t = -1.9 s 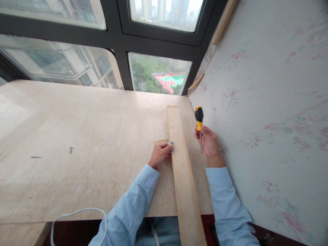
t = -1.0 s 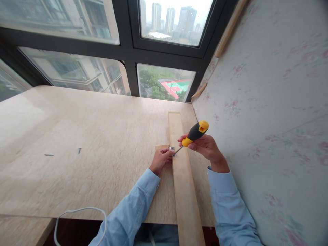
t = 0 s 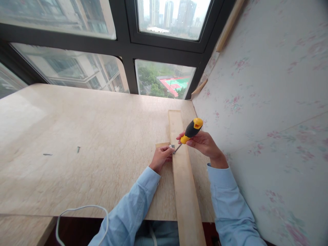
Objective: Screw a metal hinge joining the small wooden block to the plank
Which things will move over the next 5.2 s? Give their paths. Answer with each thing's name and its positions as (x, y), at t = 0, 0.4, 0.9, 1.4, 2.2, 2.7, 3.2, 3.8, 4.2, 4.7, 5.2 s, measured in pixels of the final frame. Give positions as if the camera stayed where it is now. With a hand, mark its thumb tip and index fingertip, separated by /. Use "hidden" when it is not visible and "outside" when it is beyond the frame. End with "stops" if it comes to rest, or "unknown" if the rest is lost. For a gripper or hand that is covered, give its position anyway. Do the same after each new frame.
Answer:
yellow and black screwdriver: (189, 133) (188, 137) (189, 138) (186, 136) (183, 134) (184, 136) (181, 139) (189, 140) (189, 140) (188, 142) (186, 140)
right hand: (187, 144)/(182, 137) (187, 146)/(180, 141) (178, 152)/(183, 142) (181, 146)/(176, 137) (177, 142)/(176, 122) (177, 148)/(180, 136) (190, 145)/(180, 120) (176, 148)/(191, 128) (182, 147)/(187, 134) (186, 150)/(194, 134) (190, 144)/(183, 133)

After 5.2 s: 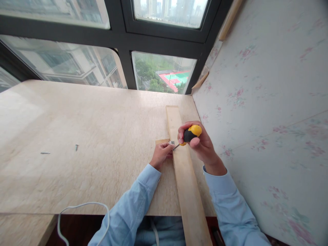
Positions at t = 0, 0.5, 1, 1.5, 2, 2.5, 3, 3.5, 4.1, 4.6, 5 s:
right hand: (191, 141)/(184, 129) (191, 148)/(199, 129) (196, 145)/(188, 125) (189, 145)/(184, 128) (175, 149)/(181, 123) (178, 148)/(187, 132) (184, 144)/(181, 129) (186, 148)/(179, 126) (189, 145)/(183, 123) (183, 146)/(176, 128) (178, 155)/(180, 129)

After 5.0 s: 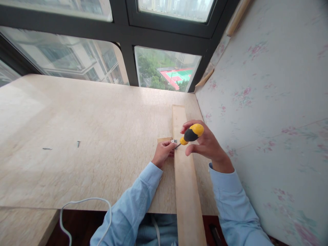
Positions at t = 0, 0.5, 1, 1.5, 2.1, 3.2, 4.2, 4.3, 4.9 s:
yellow and black screwdriver: (189, 136) (192, 136) (192, 138) (194, 142) (191, 139) (186, 132) (193, 138) (194, 138) (195, 136)
right hand: (183, 154)/(184, 128) (181, 151)/(190, 127) (180, 153)/(189, 135) (190, 153)/(184, 138) (190, 147)/(183, 131) (186, 145)/(179, 126) (183, 157)/(185, 132) (187, 156)/(180, 127) (187, 153)/(184, 127)

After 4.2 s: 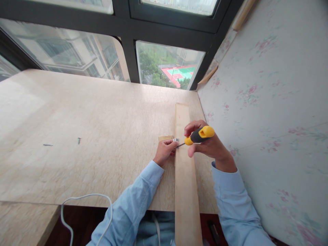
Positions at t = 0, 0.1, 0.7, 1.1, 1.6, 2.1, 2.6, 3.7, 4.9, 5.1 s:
right hand: (185, 156)/(187, 131) (189, 155)/(183, 125) (189, 152)/(187, 125) (189, 148)/(190, 136) (182, 147)/(184, 118) (183, 148)/(193, 133) (194, 145)/(188, 128) (187, 150)/(196, 135) (186, 151)/(189, 124) (190, 148)/(183, 127)

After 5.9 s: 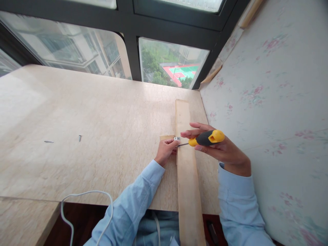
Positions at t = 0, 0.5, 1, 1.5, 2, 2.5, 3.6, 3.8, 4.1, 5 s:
yellow and black screwdriver: (201, 140) (197, 136) (197, 140) (195, 136) (199, 133) (201, 139) (200, 136) (200, 135) (201, 137) (221, 123)
right hand: (195, 148)/(188, 128) (185, 146)/(197, 133) (192, 149)/(193, 134) (188, 151)/(191, 126) (187, 146)/(195, 127) (197, 148)/(192, 129) (189, 146)/(192, 123) (186, 146)/(193, 120) (192, 146)/(188, 131) (207, 132)/(215, 122)

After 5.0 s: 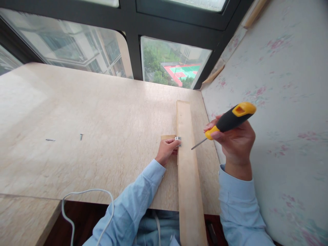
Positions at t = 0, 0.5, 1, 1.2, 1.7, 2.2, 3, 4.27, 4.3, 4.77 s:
yellow and black screwdriver: (223, 124) (200, 130) (198, 136) (198, 135) (196, 135) (196, 132) stops
left hand: (181, 142)/(181, 144) (181, 141)/(181, 143) (181, 141)/(181, 143) (181, 141)/(181, 143) (180, 141)/(181, 143) (180, 140)/(180, 141) (183, 141)/(184, 142) (177, 146)/(176, 150) stops
right hand: (210, 133)/(217, 122) (194, 126)/(198, 120) (194, 133)/(197, 130) (193, 133)/(197, 130) (192, 132)/(198, 128) (185, 126)/(185, 128) (182, 138)/(187, 134) (181, 141)/(183, 138) stops

